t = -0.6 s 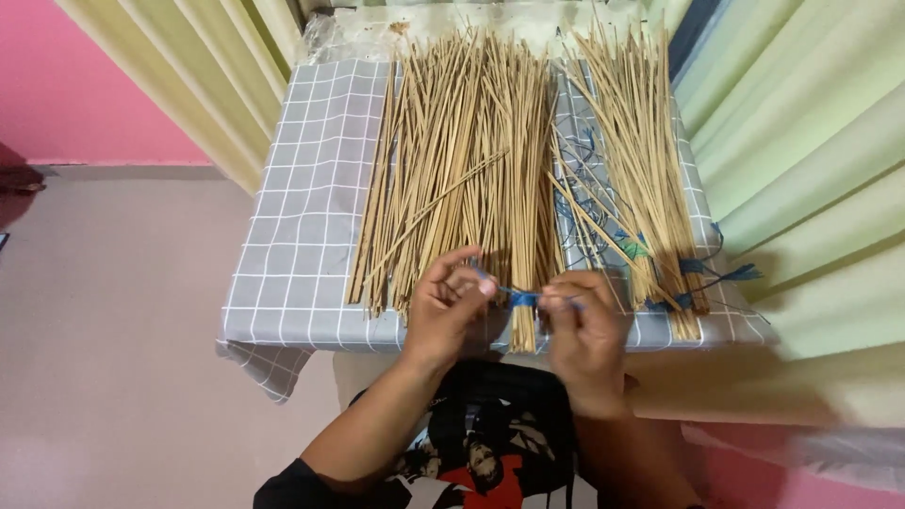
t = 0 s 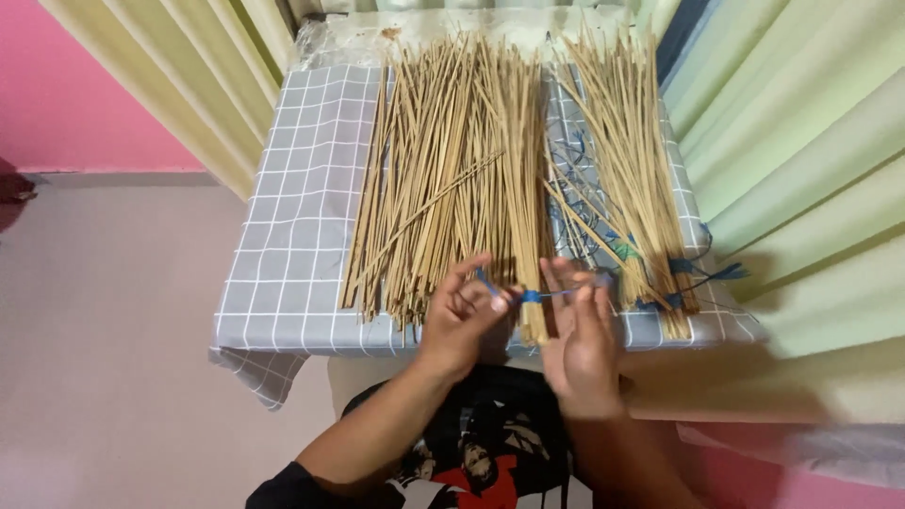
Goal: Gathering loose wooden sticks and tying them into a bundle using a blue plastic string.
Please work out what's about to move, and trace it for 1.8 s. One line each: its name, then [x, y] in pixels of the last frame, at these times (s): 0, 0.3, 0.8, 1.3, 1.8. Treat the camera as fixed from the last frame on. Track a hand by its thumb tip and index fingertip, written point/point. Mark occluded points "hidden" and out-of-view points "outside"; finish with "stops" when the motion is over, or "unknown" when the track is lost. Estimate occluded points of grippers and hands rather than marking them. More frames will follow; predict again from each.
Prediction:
bundle of wooden sticks tied with blue string: [522, 195] [538, 200] [659, 116] [623, 152] [631, 160]
left hand: [504, 304]/[483, 258] [519, 332]/[517, 283] [355, 315]/[357, 307] [308, 290]/[302, 281] [321, 288]/[317, 274]
right hand: [585, 289]/[572, 278] [562, 327]/[565, 286] [706, 298]/[730, 251] [670, 272]/[673, 241] [641, 274]/[653, 245]

